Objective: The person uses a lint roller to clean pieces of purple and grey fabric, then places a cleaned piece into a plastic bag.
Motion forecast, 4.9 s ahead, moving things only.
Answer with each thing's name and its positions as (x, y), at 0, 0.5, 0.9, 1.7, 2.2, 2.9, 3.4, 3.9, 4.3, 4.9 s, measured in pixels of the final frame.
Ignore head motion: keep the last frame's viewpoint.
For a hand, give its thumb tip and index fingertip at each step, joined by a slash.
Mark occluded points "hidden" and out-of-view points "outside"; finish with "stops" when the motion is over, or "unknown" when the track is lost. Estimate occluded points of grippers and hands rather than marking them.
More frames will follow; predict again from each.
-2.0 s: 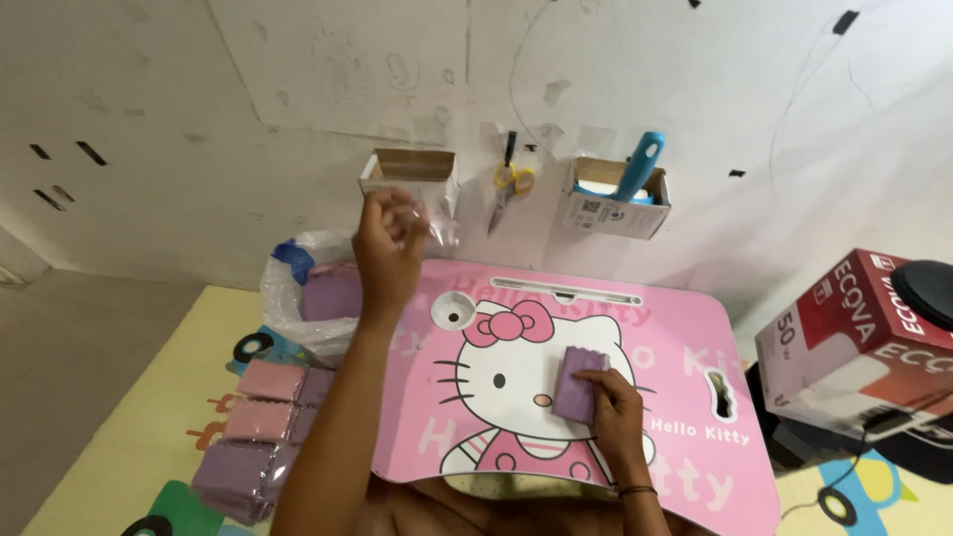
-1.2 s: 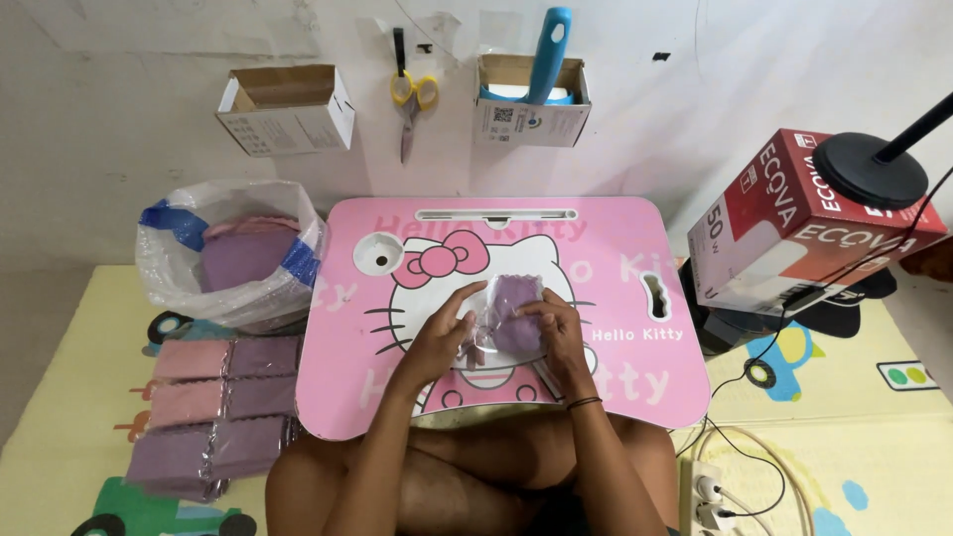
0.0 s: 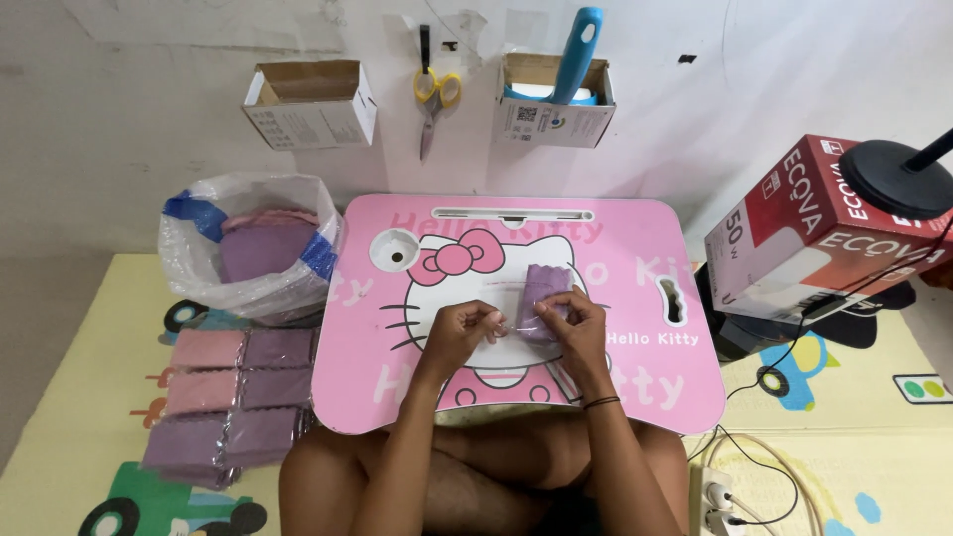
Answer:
folded purple fabric: (543, 302) (559, 294) (586, 287) (526, 297) (532, 312) (539, 317) (542, 322) (544, 326) (539, 324) (529, 321)
small clear plastic bag: (514, 323) (513, 327) (522, 326) (527, 328) (530, 328) (535, 326) (537, 327) (539, 329) (534, 330) (523, 335)
right hand: (532, 305)/(539, 304) (558, 302)/(563, 286) (590, 294)/(636, 275) (531, 308)/(528, 275) (530, 304)/(540, 296) (531, 310)/(529, 302) (535, 313)/(541, 313) (539, 314)/(544, 316) (524, 325)/(519, 286) (528, 305)/(510, 278)

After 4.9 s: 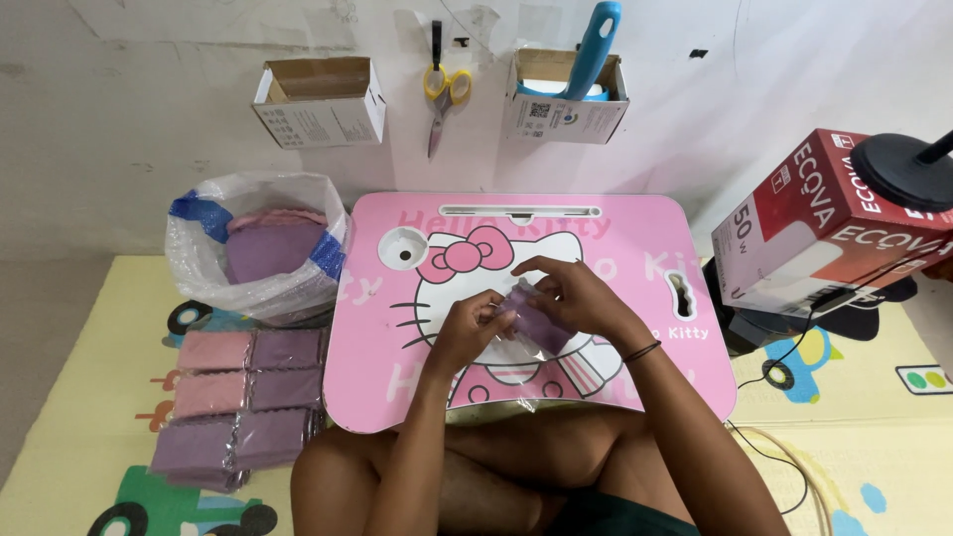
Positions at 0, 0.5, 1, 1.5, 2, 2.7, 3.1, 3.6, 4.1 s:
folded purple fabric: (538, 319) (537, 328) (530, 345) (521, 338) (526, 344) (523, 338) (518, 338) (516, 345) (512, 333)
small clear plastic bag: (532, 333) (532, 334) (527, 333) (521, 322) (527, 324) (526, 319) (522, 317) stops
left hand: (517, 313)/(515, 313) (525, 326)/(518, 323) (520, 318)/(519, 314) (507, 311)/(496, 313) (507, 313)/(506, 296) (508, 313)/(507, 281) (500, 311)/(491, 274) (504, 314)/(491, 274) (500, 307)/(482, 267)
right hand: (536, 303)/(517, 277) (531, 315)/(511, 275) (539, 325)/(513, 278) (542, 314)/(543, 276) (536, 325)/(553, 271) (545, 309)/(563, 264) (543, 319)/(558, 266) (538, 326)/(554, 272) (537, 319)/(540, 311)

